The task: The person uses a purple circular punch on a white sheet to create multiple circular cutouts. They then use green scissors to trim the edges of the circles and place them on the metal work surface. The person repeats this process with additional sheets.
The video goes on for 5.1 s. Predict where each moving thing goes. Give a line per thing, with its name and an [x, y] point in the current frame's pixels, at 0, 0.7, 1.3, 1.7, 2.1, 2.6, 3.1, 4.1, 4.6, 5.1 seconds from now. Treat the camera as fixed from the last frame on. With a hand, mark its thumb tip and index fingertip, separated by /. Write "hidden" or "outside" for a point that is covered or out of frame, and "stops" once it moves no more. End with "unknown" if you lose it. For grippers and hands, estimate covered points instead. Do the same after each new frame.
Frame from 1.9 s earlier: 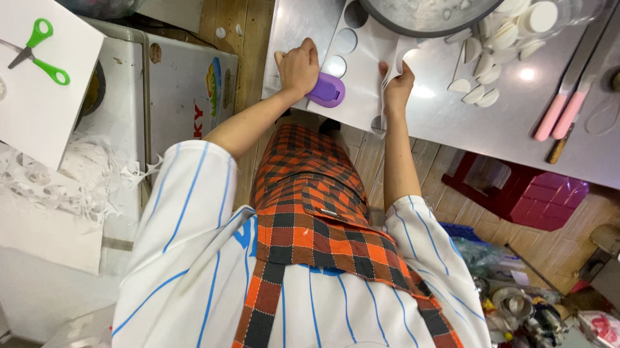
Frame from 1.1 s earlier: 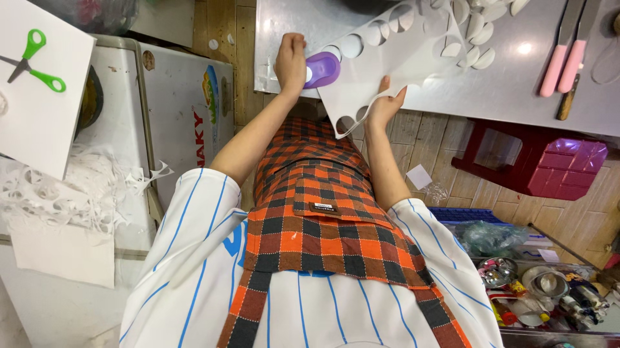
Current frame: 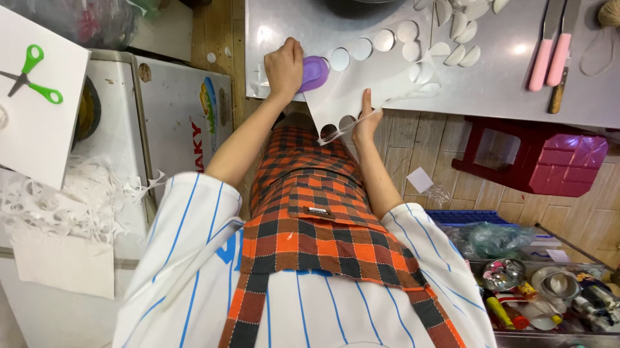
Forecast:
purple circle punch: [308, 73] [310, 63] [288, 76] [288, 76] [288, 76] [297, 63] [298, 58] [300, 52] [301, 57] [308, 58]
white sheet with round holes: [370, 79] [383, 74] [387, 84] [364, 86] [355, 86] [371, 68] [356, 65] [358, 64] [356, 62] [364, 47]
left hand: [299, 43]/[300, 50] [310, 53]/[308, 47] [346, 53]/[354, 65] [323, 49]/[332, 68] [306, 48]/[315, 55] [298, 29]/[286, 25] [291, 23]/[279, 25] [291, 22]/[284, 29] [288, 29]/[280, 28] [303, 28]/[290, 25]
right hand: [367, 91]/[364, 108] [383, 91]/[373, 96] [376, 105]/[369, 114] [363, 105]/[357, 114] [355, 102]/[351, 111] [353, 80]/[349, 82] [331, 80]/[329, 90] [334, 82]/[331, 86] [338, 87]/[334, 95] [340, 70]/[340, 75]

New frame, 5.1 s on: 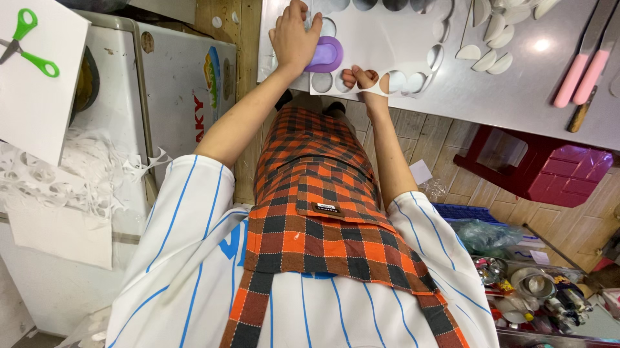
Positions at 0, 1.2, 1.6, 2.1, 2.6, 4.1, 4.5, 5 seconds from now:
purple circle punch: [323, 54] [319, 58] [319, 62] [314, 77] [314, 77] [309, 51] [256, 39] [264, 26]
white sheet with round holes: [383, 43] [396, 43] [422, 52] [410, 52] [369, 78] [418, 64] stops
white paper circles: hidden hidden hidden hidden hidden hidden [296, 54] [305, 40]
left hand: [319, 16]/[305, 11] [318, 23]/[305, 16] [315, 20]/[304, 17] [372, 115]/[376, 80] [371, 124]/[370, 121] [308, 37]/[294, 23] [251, 25]/[239, 26] [286, 43]/[282, 34]
right hand: [354, 66]/[353, 71] [372, 67]/[368, 69] [416, 80]/[410, 81] [403, 115]/[398, 113] [375, 143]/[374, 137] [366, 145]/[363, 143] [340, 131]/[339, 132] [307, 45]/[317, 28]

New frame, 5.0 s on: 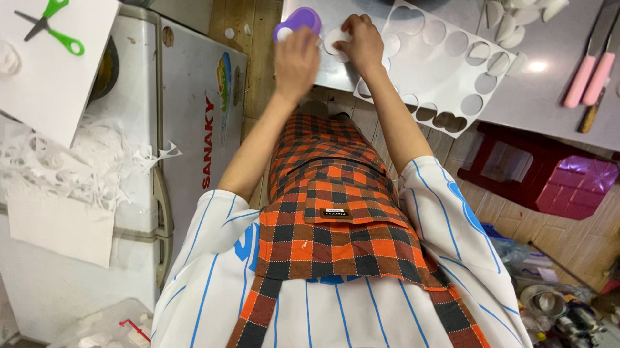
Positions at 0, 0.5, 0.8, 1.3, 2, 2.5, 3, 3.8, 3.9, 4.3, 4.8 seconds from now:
purple circle punch: [298, 25] [298, 41] stops
white paper circles: [335, 41] [333, 41] [334, 40] [337, 40] [389, 77] [423, 93] [427, 100] [443, 97] [443, 97] [424, 102] [417, 92]
left hand: [317, 43]/[314, 34] [332, 55]/[324, 35] [336, 49]/[324, 34] [331, 46]/[325, 46] [389, 73]/[400, 57] [407, 113]/[417, 91] [411, 121]/[424, 99] [443, 91]/[439, 79] [443, 90]/[439, 77] [429, 102]/[447, 80] [420, 85]/[424, 69]
right hand: [335, 46]/[347, 29] [335, 49]/[344, 31] [335, 49]/[342, 29] [333, 50]/[344, 33] [387, 71]/[387, 72] [436, 98]/[407, 74] [429, 111]/[410, 69] [434, 96]/[431, 93] [434, 96]/[431, 94] [415, 101]/[419, 100] [408, 97]/[407, 93]

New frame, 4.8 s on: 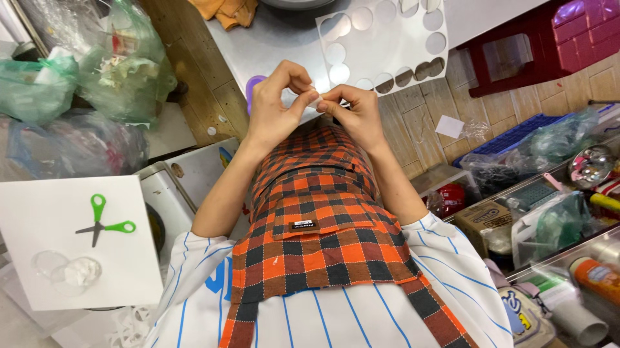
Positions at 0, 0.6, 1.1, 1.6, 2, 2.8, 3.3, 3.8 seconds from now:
white paper circles: [318, 99] [375, 37] outside outside outside hidden hidden hidden
white paper circles: [288, 90] [288, 90] [288, 90] [288, 90] [288, 90] [291, 100] [294, 101] [289, 92]
left hand: [315, 92]/[305, 80] [370, 45]/[358, 25] [342, 65]/[335, 55] [341, 69]/[337, 62] [325, 81]/[322, 76] [290, 116]/[269, 95] [290, 115]/[279, 100] [271, 98]/[262, 83]
right hand: [320, 103]/[319, 100] [381, 44]/[379, 45] outside outside outside [299, 107]/[291, 87] [299, 110]/[296, 94] [288, 114]/[285, 90]

